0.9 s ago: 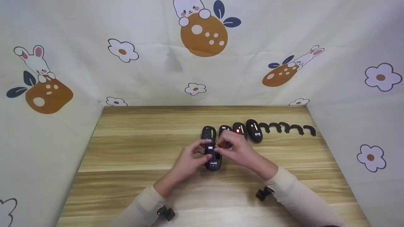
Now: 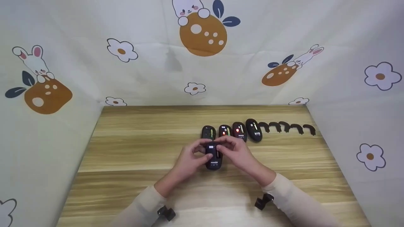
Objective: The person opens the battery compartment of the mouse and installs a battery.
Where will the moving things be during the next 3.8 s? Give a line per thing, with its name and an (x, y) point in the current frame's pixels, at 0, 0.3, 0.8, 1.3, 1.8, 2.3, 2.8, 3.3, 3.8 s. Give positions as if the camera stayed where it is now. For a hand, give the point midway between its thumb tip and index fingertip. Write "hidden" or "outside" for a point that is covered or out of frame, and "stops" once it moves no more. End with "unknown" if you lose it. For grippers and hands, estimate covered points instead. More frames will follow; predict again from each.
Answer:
dark blue wireless mouse: (213, 156) (214, 156) (211, 154) (209, 153) (201, 149) (193, 142) (189, 136) stops
black and gold battery: (218, 152) (218, 152) (214, 149) (213, 148) (204, 144) (196, 137) (192, 132) stops
left hand: (209, 150) (210, 151) (207, 148) (205, 150) (197, 151) (189, 144) (185, 138) (185, 140) (186, 142)
right hand: (212, 147) (213, 147) (210, 154) (209, 155) (201, 151) (193, 144) (189, 138) (186, 141) (186, 143)

